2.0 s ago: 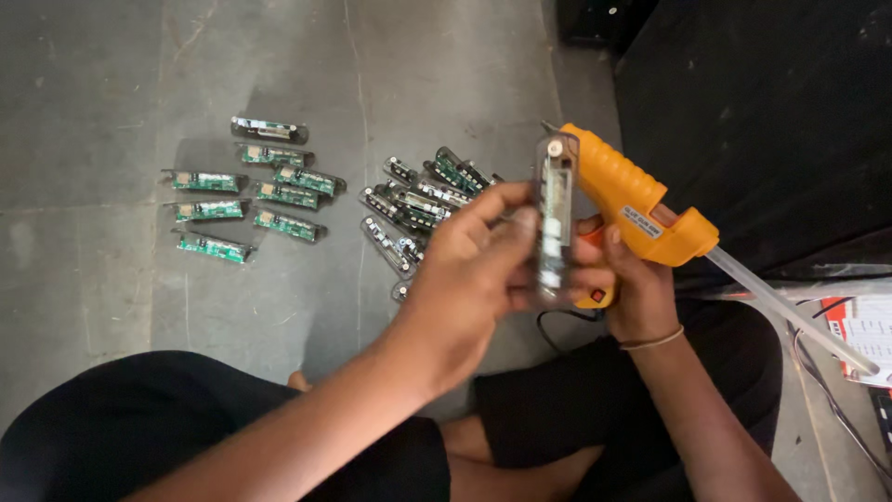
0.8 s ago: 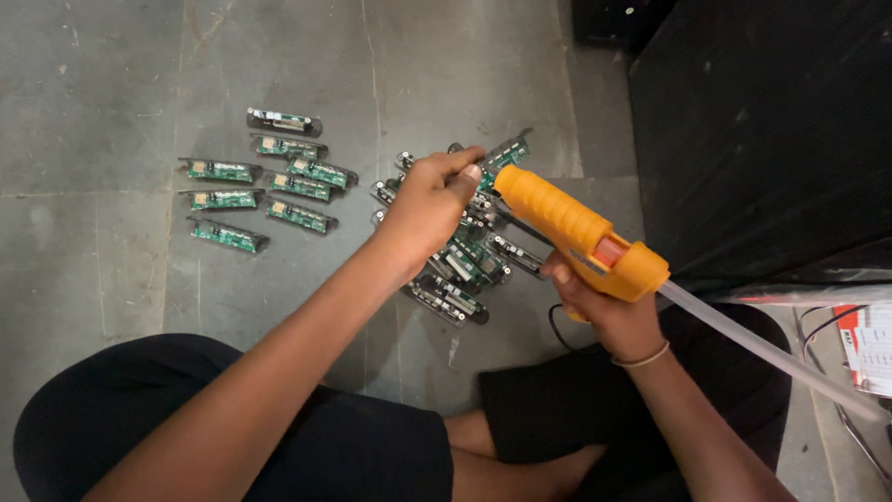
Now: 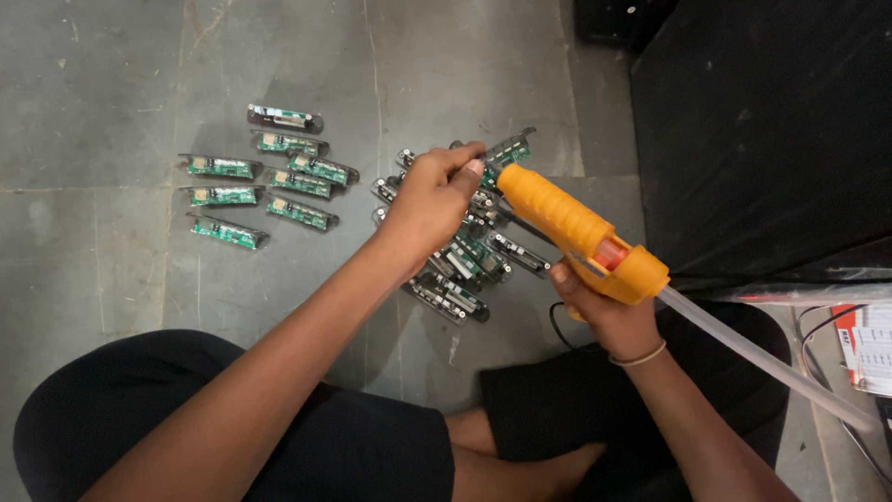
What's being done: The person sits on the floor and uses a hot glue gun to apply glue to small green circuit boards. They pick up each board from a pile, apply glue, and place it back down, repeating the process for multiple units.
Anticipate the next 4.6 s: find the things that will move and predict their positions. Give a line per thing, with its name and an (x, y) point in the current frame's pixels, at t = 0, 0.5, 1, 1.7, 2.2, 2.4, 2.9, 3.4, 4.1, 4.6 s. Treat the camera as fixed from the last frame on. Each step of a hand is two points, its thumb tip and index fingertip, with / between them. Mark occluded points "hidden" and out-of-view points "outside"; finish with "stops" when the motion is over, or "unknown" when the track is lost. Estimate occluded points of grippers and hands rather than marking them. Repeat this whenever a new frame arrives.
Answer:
orange hot glue gun: (580, 238) (588, 234) (580, 238) (590, 229) (586, 230) (593, 228) (582, 237) (591, 231) stops
right hand: (553, 272)/(564, 274) (558, 267)/(568, 264) (551, 270)/(566, 267) (560, 261)/(571, 262) (559, 261)/(569, 253) (564, 256)/(575, 253) (555, 269)/(567, 263) (563, 262)/(575, 256) stops

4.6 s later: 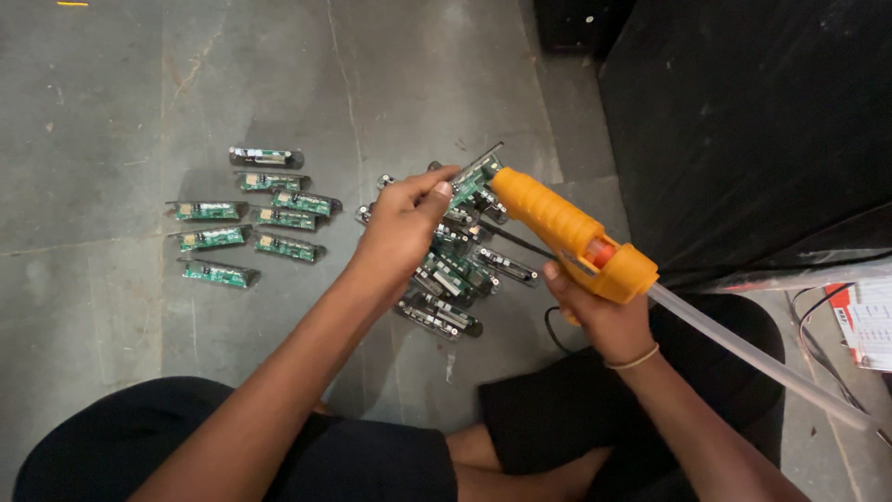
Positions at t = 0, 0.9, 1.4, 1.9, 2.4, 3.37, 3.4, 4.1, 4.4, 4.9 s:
orange hot glue gun: (573, 238) (580, 231) (585, 227) (592, 228) stops
left hand: (448, 186)/(463, 173) (450, 191)/(464, 175) (448, 188)/(464, 179) (444, 187)/(464, 181) (435, 187)/(453, 177) (432, 185)/(452, 179) (432, 186)/(454, 182) (442, 191)/(463, 188) (441, 196)/(460, 192) (437, 196)/(454, 190)
right hand: (545, 270)/(559, 262) (553, 264)/(564, 256) (565, 257)/(562, 240) (569, 259)/(568, 252) (565, 261)/(570, 260) (566, 264)/(570, 261) (567, 264)/(571, 261) (566, 263)/(574, 270) (568, 262)/(573, 266) (570, 262)/(573, 244)

